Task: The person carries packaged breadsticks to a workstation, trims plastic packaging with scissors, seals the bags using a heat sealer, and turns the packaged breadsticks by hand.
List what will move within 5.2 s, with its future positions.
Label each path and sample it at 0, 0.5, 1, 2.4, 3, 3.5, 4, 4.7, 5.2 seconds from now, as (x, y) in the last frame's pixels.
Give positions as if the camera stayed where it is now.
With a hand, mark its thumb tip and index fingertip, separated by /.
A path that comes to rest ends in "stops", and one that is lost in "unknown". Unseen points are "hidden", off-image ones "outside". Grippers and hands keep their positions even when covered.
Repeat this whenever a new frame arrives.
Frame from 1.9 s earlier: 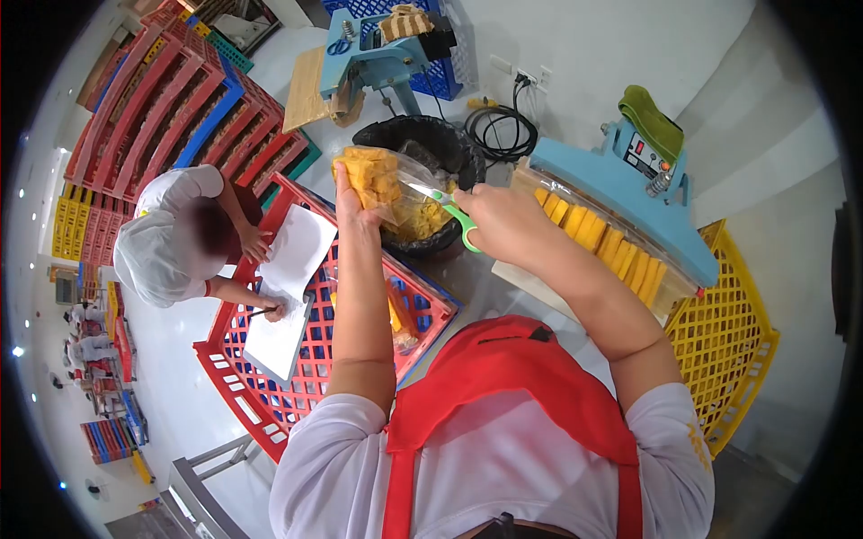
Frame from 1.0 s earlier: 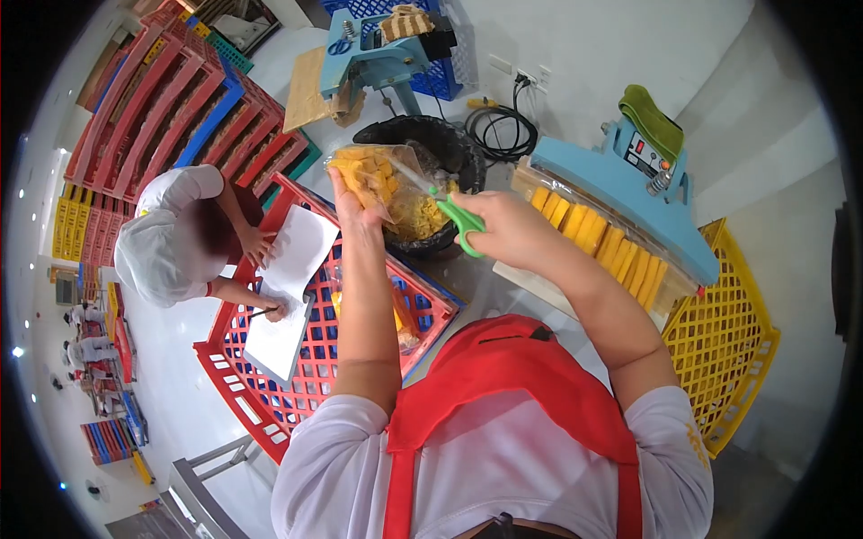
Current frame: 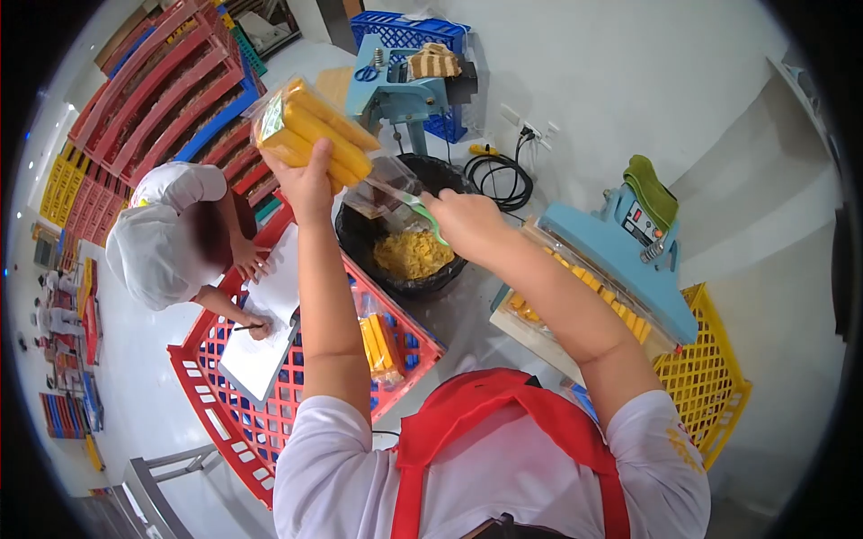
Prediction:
green-handled scissors: (421, 210) (679, 244) (656, 244) (660, 261) stops
clear bag of breadsticks: (316, 135) (334, 195) (462, 217) (624, 299) (547, 270) (660, 308) (680, 373) (678, 388) (663, 400)
left hand: (317, 139)/(272, 123) (296, 189)/(321, 166) (419, 191)/(445, 177) (618, 280)/(589, 231) (529, 252)/(541, 227) (656, 318)/(641, 248) (662, 384)/(680, 351) (675, 380)/(677, 375) (679, 368)/(681, 368)
right hand: (444, 221)/(436, 203) (673, 244)/(674, 232) (658, 250)/(662, 243) (663, 272)/(666, 217) (552, 236)/(522, 215) (673, 327)/(698, 267) (675, 392)/(697, 375) (691, 390)/(690, 385) (685, 381)/(685, 379)

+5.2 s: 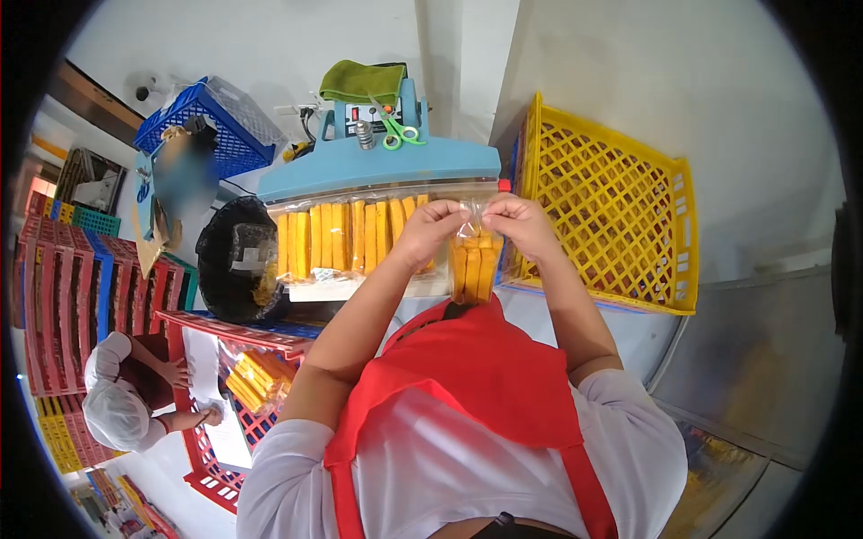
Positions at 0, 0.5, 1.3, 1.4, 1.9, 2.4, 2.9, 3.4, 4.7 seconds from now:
clear bag of breadsticks: (473, 259) (478, 262) (491, 258) (487, 257) (483, 248) (480, 238) (458, 233) stops
left hand: (463, 213)/(468, 211) (468, 217)/(476, 217) (487, 224)/(484, 214) (479, 218)/(476, 208) (478, 207)/(477, 201) (470, 192)/(463, 186) (458, 272)/(457, 233) (450, 276)/(454, 236) (449, 269)/(448, 237)
right hand: (487, 219)/(486, 218) (499, 216)/(502, 213) (504, 210)/(500, 213) (498, 207)/(498, 209) (491, 198)/(488, 199) (483, 211)/(481, 199) (462, 212)/(463, 200) (464, 210)/(467, 199) (370, 107)/(356, 108)

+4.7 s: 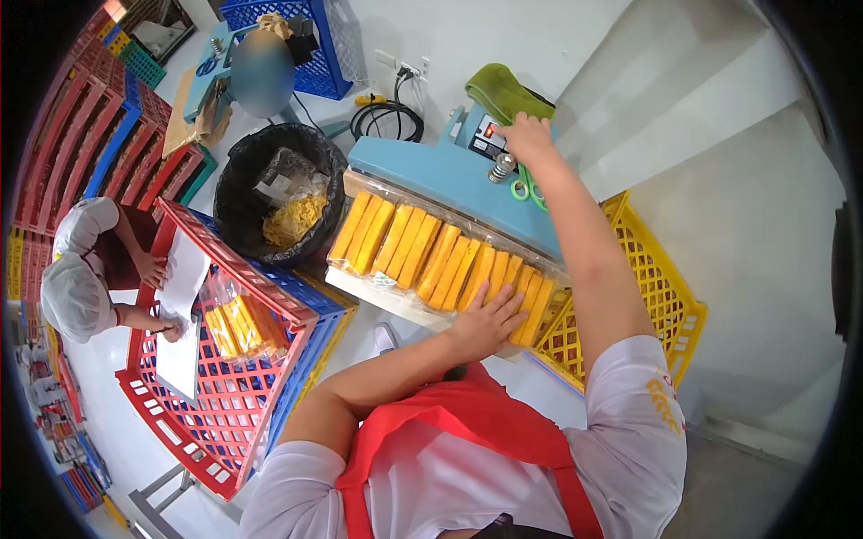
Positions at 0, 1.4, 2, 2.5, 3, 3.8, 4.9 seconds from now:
left hand: (510, 340)/(524, 311) (453, 333)/(475, 291) unknown
right hand: (513, 138)/(496, 127) (486, 345)/(519, 305) (480, 331)/(518, 302) (481, 331)/(515, 300) (474, 219)/(480, 208) (372, 141)/(387, 150) (404, 134)/(404, 126)

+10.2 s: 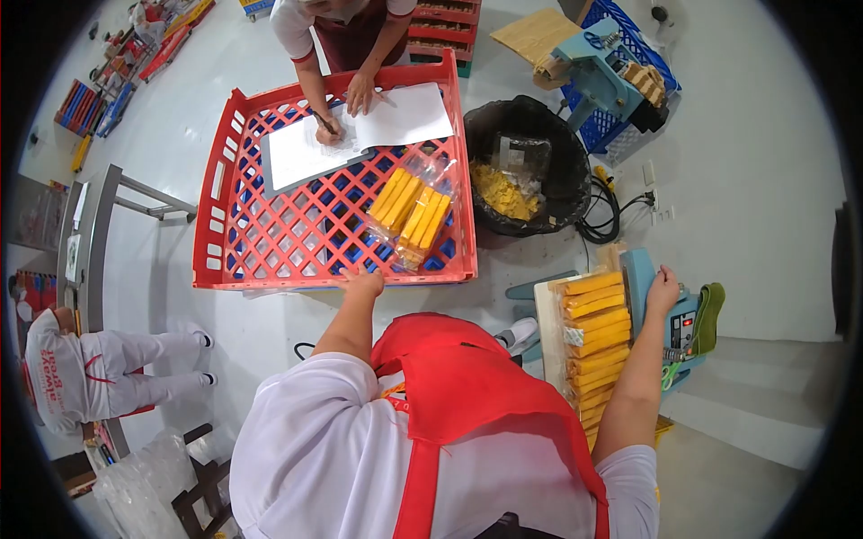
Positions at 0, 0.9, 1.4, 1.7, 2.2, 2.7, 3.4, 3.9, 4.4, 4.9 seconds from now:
left hand: (378, 270)/(360, 264) (378, 270)/(360, 263) (369, 205)/(364, 198) (407, 207)/(396, 182) (403, 215)/(397, 193) (401, 219)/(396, 193) unknown

